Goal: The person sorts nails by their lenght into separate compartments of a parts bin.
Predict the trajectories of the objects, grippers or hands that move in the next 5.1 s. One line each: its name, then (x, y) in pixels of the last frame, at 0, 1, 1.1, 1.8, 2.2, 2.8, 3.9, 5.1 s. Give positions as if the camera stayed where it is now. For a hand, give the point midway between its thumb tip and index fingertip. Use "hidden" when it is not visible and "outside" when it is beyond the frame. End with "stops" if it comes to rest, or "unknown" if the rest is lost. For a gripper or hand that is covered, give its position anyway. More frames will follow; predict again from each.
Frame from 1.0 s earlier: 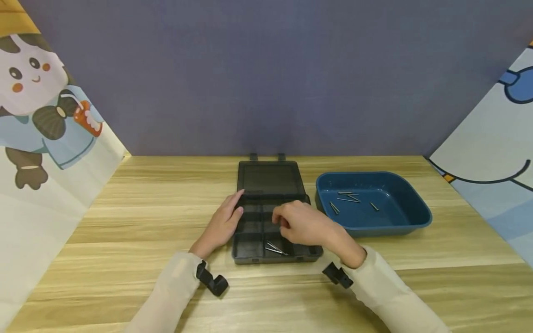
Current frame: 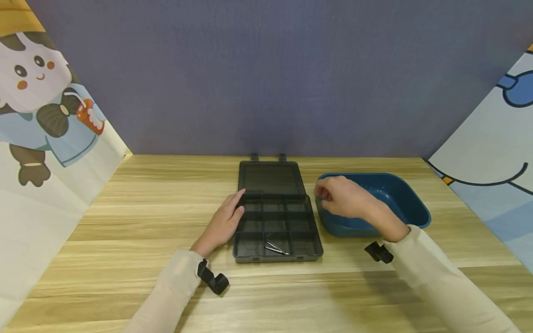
long silver nail: (348, 200) (348, 200) (348, 200) hidden hidden hidden (348, 192) (352, 187)
right hand: (322, 200) (343, 192) (346, 192) (351, 199) (351, 201) (351, 201) (356, 195) (361, 190)

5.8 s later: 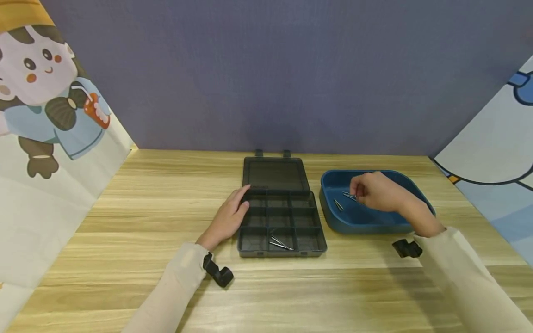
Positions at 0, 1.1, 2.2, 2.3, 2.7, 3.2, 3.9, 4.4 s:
long silver nail: (350, 195) (322, 211) (291, 221) (287, 223) (278, 229) (275, 239) stops
right hand: (358, 199) (329, 215) (298, 226) (295, 227) (283, 233) (280, 238) (281, 235) (305, 216)

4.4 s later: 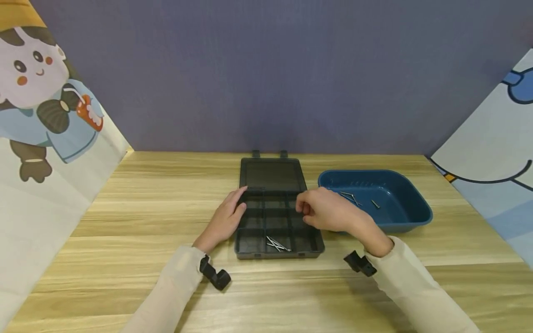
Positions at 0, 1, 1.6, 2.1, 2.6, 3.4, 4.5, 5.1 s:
long silver nail: (348, 197) (348, 197) (348, 197) (347, 200) (350, 202) (345, 189) (305, 212) (280, 227)
right hand: (304, 217) (347, 198) (355, 202) (357, 204) (355, 203) (353, 196) (313, 217) (289, 232)

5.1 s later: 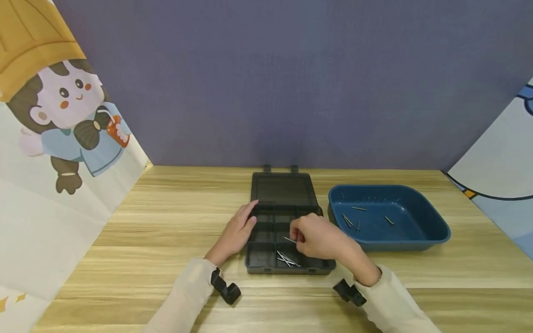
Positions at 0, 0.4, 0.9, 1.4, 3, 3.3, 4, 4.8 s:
long silver nail: (290, 240) (283, 250) (285, 258) stops
right hand: (299, 244) (292, 254) (292, 252) (315, 238) (389, 218) (391, 221) (393, 223) (387, 218)

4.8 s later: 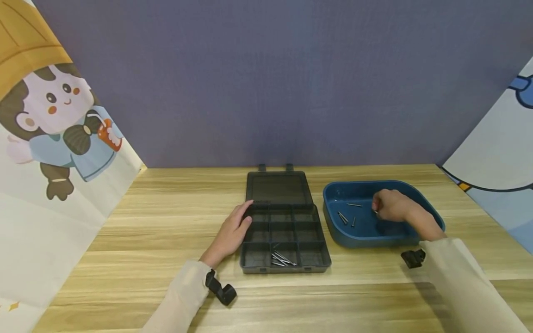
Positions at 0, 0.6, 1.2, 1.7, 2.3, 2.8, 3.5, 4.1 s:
short silver nail: (376, 212) (356, 205) (336, 207) (314, 212) (294, 218) (287, 223) (281, 240) (281, 240)
right hand: (382, 214) (361, 209) (339, 210) (318, 214) (299, 221) (290, 225) (294, 222) (329, 207)

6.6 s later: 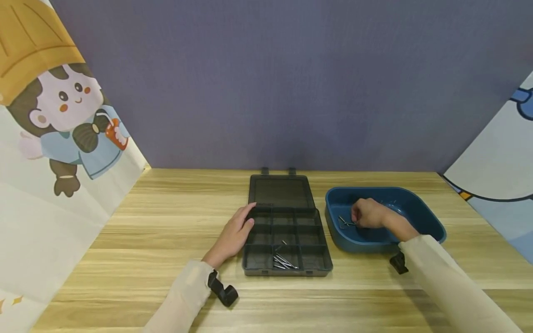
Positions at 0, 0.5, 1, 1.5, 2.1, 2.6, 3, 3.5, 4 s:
thin silver nail: hidden (356, 219) (354, 210) (347, 207) (328, 212) (307, 221) (301, 220) (295, 223) (299, 234)
right hand: (360, 225) (361, 220) (360, 211) (352, 210) (333, 214) (313, 224) (305, 223) (299, 226) (315, 216)

